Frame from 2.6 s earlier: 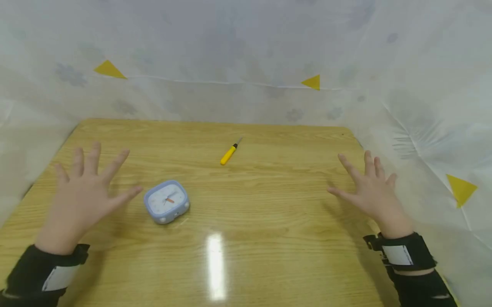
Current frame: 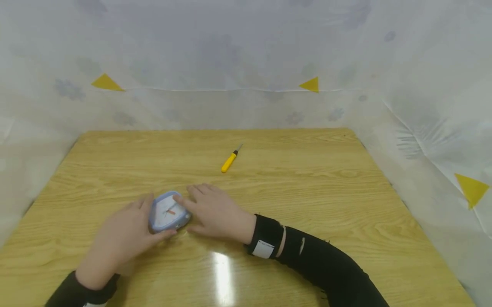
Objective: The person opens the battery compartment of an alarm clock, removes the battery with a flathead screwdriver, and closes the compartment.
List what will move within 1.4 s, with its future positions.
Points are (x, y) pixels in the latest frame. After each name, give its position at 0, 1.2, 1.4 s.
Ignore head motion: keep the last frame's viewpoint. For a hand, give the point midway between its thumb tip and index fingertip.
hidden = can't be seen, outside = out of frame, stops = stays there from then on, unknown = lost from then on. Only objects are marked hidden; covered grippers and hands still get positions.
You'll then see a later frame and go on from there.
right hand: (182, 214) (188, 204) (190, 205)

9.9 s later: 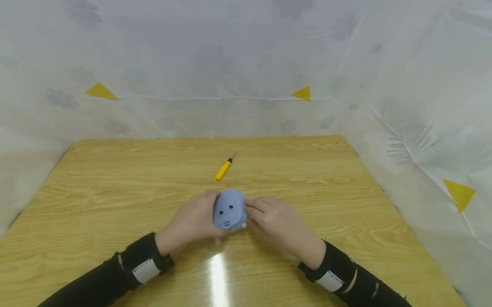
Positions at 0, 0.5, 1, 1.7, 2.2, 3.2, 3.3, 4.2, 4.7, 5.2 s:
right hand: (248, 215) (250, 220) (249, 221) (239, 220) unknown

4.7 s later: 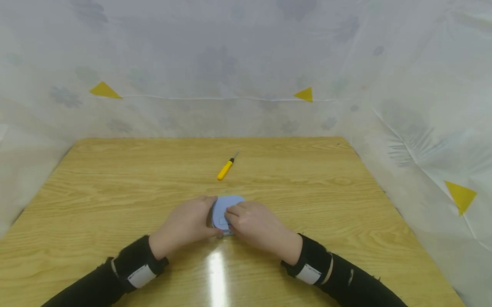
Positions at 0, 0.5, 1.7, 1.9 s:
right hand: (230, 220) (231, 220) (243, 204) unknown

